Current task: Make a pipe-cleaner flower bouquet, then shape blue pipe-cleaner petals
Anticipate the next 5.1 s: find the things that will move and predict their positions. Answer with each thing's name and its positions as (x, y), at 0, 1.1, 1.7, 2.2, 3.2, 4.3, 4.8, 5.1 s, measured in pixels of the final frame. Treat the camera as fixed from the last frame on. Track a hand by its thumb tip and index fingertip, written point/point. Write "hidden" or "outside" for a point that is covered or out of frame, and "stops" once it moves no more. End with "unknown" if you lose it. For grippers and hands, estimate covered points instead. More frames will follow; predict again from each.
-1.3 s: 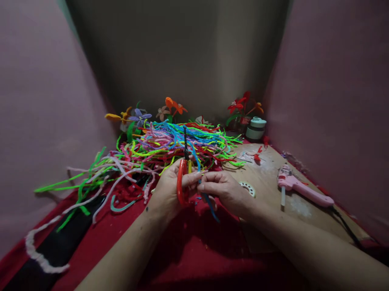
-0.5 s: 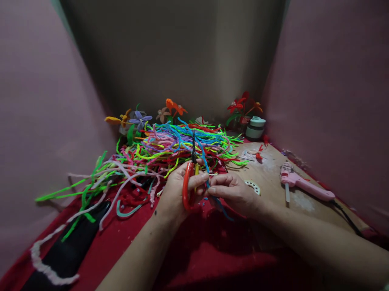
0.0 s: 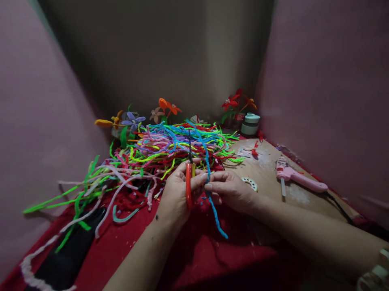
red and yellow handled scissors: (190, 166) (195, 172) (207, 177) (189, 164) (203, 174) (202, 172) (202, 172) (188, 166)
blue pipe cleaner: (208, 179) (214, 166) (231, 151) (231, 149) (227, 154) (226, 153) (226, 154) (221, 157)
left hand: (209, 175)/(199, 161) (215, 183)/(204, 168) (201, 189)/(207, 171) (194, 180)/(190, 159) (194, 185)/(199, 169) (193, 181)/(195, 166) (192, 183)/(195, 169) (197, 176)/(191, 159)
right hand: (205, 187)/(209, 194) (213, 169)/(217, 172) (225, 156)/(227, 159) (228, 150)/(229, 153) (227, 157)/(228, 159) (228, 156)/(226, 158) (227, 155)/(225, 158) (223, 157)/(223, 162)

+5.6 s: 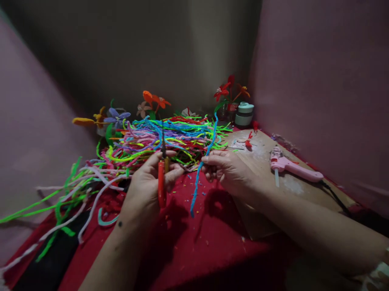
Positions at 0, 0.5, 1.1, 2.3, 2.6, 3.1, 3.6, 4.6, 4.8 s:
red and yellow handled scissors: (163, 162) (179, 168) (177, 165) (192, 172) (188, 171) (186, 169) (186, 169) (184, 168) (187, 170)
blue pipe cleaner: (203, 161) (197, 169) (194, 174) (211, 151) (211, 151) (210, 150) (207, 151) (204, 154) (205, 152)
left hand: (184, 168)/(174, 154) (195, 179)/(188, 161) (191, 180)/(189, 163) (182, 186)/(190, 165) (179, 185)/(186, 164) (178, 179)/(181, 160) (177, 180)/(180, 163) (180, 180)/(182, 163) (183, 180)/(185, 163)
right hand: (203, 160)/(208, 164) (195, 171)/(198, 176) (193, 177)/(192, 178) (210, 157)/(211, 160) (212, 153)/(215, 156) (212, 153)/(214, 155) (208, 152)/(211, 157) (206, 154)/(206, 162) (208, 152)/(210, 162)

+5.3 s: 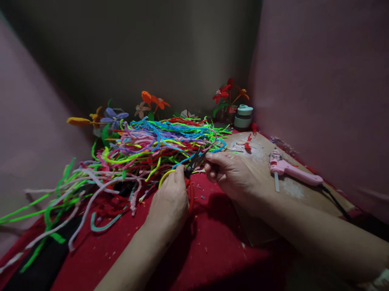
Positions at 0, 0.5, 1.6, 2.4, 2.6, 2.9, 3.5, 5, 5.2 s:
red and yellow handled scissors: (187, 174) (188, 174) (160, 164) (156, 167) (155, 165) (156, 166) (185, 174) (191, 178) (192, 179)
blue pipe cleaner: (206, 154) (205, 155) (198, 172) (204, 174) (202, 174) (201, 173) (208, 153) (211, 153) (212, 152)
left hand: (180, 184)/(184, 167) (179, 186)/(184, 170) (187, 172)/(174, 160) (183, 173)/(165, 155) (182, 173)/(163, 153) (183, 172)/(165, 154) (179, 185)/(184, 172) (182, 185)/(187, 176) (183, 185)/(188, 178)
right hand: (208, 156)/(210, 163) (206, 155)/(208, 166) (199, 174)/(193, 176) (196, 179)/(199, 184) (194, 180)/(195, 184) (195, 177)/(194, 182) (206, 153)/(208, 162) (212, 152)/(215, 158) (211, 153)/(215, 158)

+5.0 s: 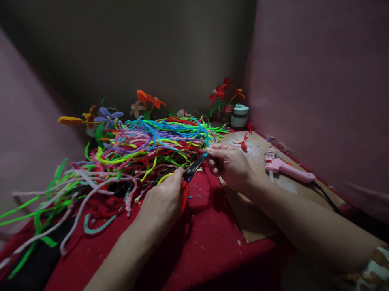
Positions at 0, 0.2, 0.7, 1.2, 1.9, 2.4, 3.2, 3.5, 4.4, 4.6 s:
red and yellow handled scissors: (187, 177) (188, 178) (182, 175) (187, 177) (187, 178) (176, 175) (188, 185) (188, 185) (187, 184) (188, 182)
blue pipe cleaner: (207, 152) (207, 150) (207, 152) (208, 152) (207, 153) (213, 146) (192, 162) (193, 164) (197, 164) (198, 161)
left hand: (178, 184)/(183, 175) (179, 185)/(184, 177) (179, 186)/(183, 177) (180, 185)/(187, 176) (176, 189)/(185, 177) (171, 183)/(173, 178) (186, 168)/(193, 174) (182, 166)/(189, 173) (179, 189)/(181, 188) unknown
right hand: (207, 151)/(211, 157) (206, 152)/(211, 157) (207, 150)/(212, 156) (208, 152)/(214, 159) (210, 155)/(217, 157) (214, 143)/(221, 151) (196, 161)/(193, 167) (200, 154)/(198, 157) (200, 160)/(203, 157) (202, 158)/(206, 157)

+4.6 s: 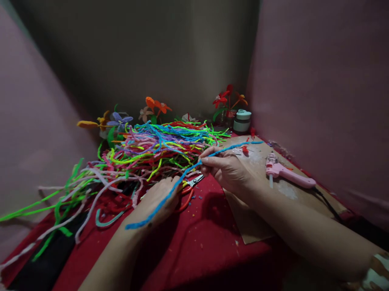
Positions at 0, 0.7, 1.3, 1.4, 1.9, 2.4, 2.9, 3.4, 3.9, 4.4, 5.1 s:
red and yellow handled scissors: (190, 183) (193, 174) (192, 172) (192, 173) (191, 173) (193, 174) (195, 183) (192, 189) stops
blue pipe cleaner: (199, 163) (216, 143) (209, 150) (208, 150) (208, 151) (209, 148) (213, 146) (194, 168) (186, 171) (175, 166) (186, 181)
right hand: (203, 160)/(207, 160) (217, 137)/(220, 143) (208, 145)/(212, 154) (208, 145)/(212, 154) (208, 146)/(213, 156) (210, 145)/(214, 154) (214, 141)/(218, 149) (196, 163)/(197, 168) (212, 144)/(210, 148) (212, 143)/(210, 145) (204, 154)/(203, 156)

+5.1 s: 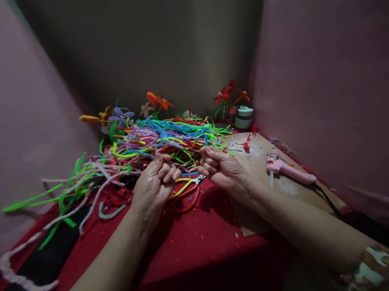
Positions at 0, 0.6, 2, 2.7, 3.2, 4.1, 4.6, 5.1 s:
blue pipe cleaner: (187, 175) (188, 182) (186, 156) (184, 159) (180, 158) (175, 144) (176, 144) (180, 143)
left hand: (159, 151)/(169, 159) (173, 159)/(181, 156) (175, 130)/(177, 139) (172, 131)/(173, 140) (163, 136)/(167, 142) (200, 157)/(196, 167) (198, 155)/(189, 164) (200, 156)/(193, 162)
right hand: (205, 148)/(204, 150) (203, 152)/(203, 155) (192, 167)/(194, 176) (188, 178)/(192, 188) (191, 170)/(188, 189) (198, 157)/(197, 172) (197, 166)/(195, 173) (196, 168)/(196, 170)

